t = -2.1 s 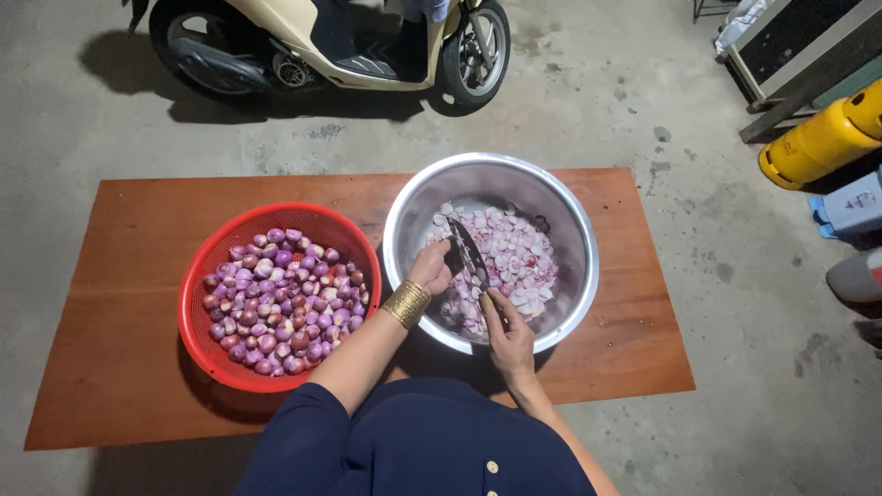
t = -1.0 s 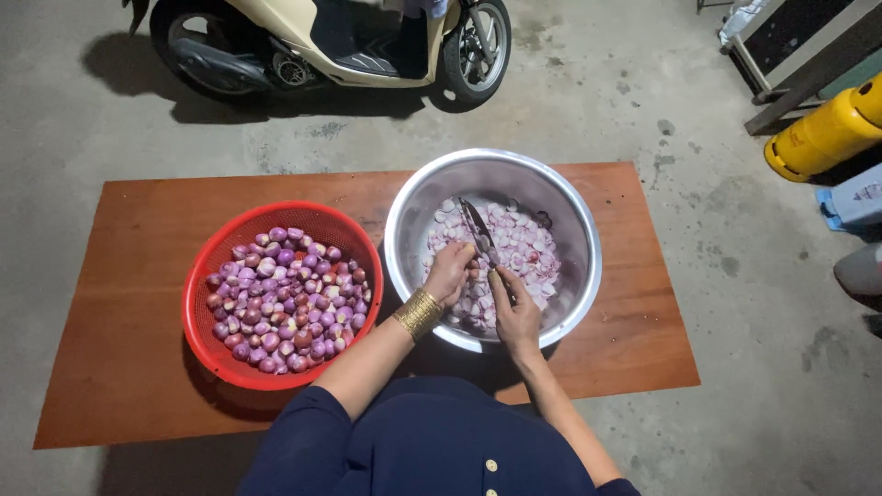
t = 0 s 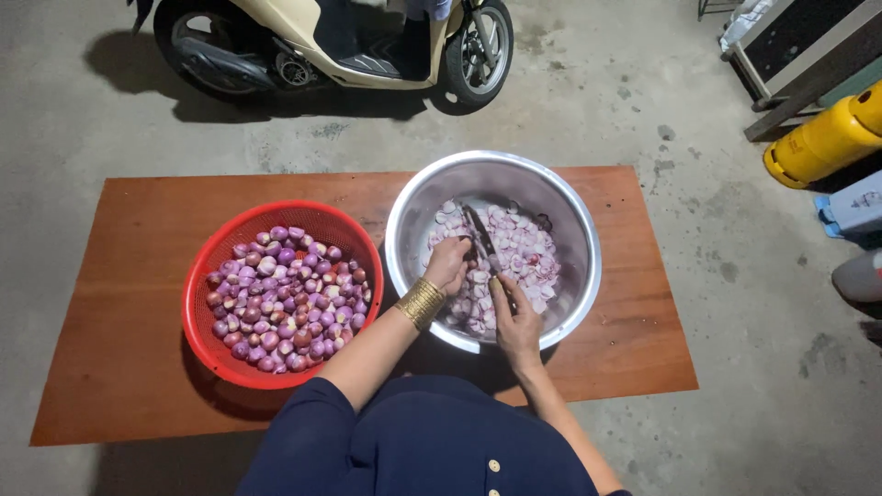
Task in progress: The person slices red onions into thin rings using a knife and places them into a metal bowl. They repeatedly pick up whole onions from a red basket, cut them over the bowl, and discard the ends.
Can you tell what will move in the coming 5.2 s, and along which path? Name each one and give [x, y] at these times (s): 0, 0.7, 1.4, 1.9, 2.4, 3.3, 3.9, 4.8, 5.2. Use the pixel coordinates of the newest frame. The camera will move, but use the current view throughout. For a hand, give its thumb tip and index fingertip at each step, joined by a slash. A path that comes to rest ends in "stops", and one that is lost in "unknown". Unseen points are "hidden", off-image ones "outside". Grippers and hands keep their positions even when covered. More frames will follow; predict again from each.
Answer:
knife with dark blade and wooden handle: [491, 255] [492, 259] [516, 267] [495, 261] [474, 267] [485, 246] [466, 258] [474, 246] [470, 254]
small peeled red onion: hidden hidden [306, 243] [420, 241] [443, 238] [463, 239] [443, 233] [459, 238] [446, 237]
left hand: [472, 239]/[476, 241] [475, 253]/[467, 242] [330, 246]/[323, 244] [430, 238]/[426, 224] [456, 227]/[455, 224] [465, 229]/[464, 234] [444, 227]/[443, 230] [453, 230]/[459, 237] [444, 230]/[447, 235]
right hand: [496, 288]/[500, 274] [500, 286]/[503, 277] [524, 306]/[543, 281] [518, 290]/[510, 281] [486, 314]/[492, 295] [493, 271]/[497, 265] [473, 291]/[477, 282] [483, 269]/[488, 261] [484, 282]/[487, 271]

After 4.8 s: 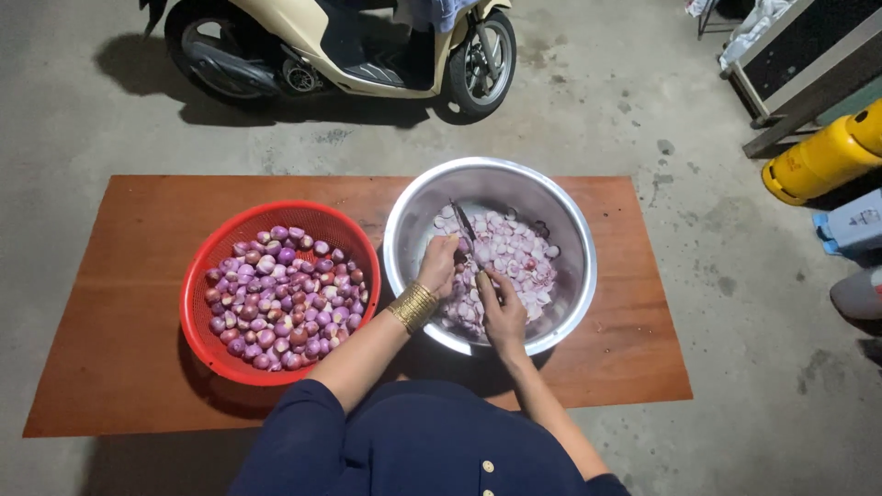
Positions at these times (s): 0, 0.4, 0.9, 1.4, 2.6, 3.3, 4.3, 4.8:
knife with dark blade and wooden handle: [474, 251] [470, 258] [484, 258] [483, 259] [482, 254] [473, 270] stops
left hand: [454, 236]/[460, 243] [445, 236]/[449, 241] [460, 227]/[459, 230] [459, 240]/[457, 223] [469, 245]/[467, 245] [455, 238]/[457, 234] stops
right hand: [483, 274]/[488, 267] [483, 286]/[487, 276] [501, 291]/[502, 279] [496, 296]/[499, 283] [491, 286]/[492, 275] [485, 309]/[489, 295] [481, 309]/[485, 295] [481, 301]/[484, 288]

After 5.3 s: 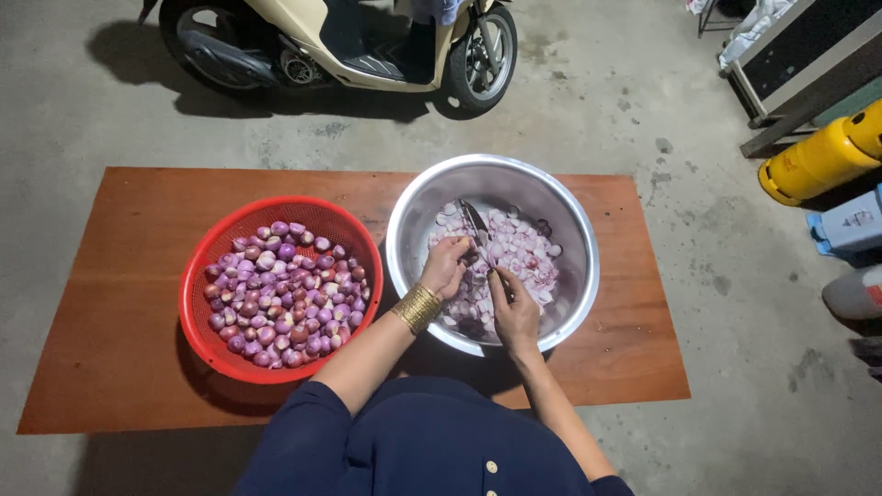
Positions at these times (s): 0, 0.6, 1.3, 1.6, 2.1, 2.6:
left hand: [470, 240]/[473, 240] [460, 242]/[462, 240] [457, 245]/[455, 235] [460, 243]/[459, 233] [475, 242]/[464, 234] [459, 244]/[457, 236]

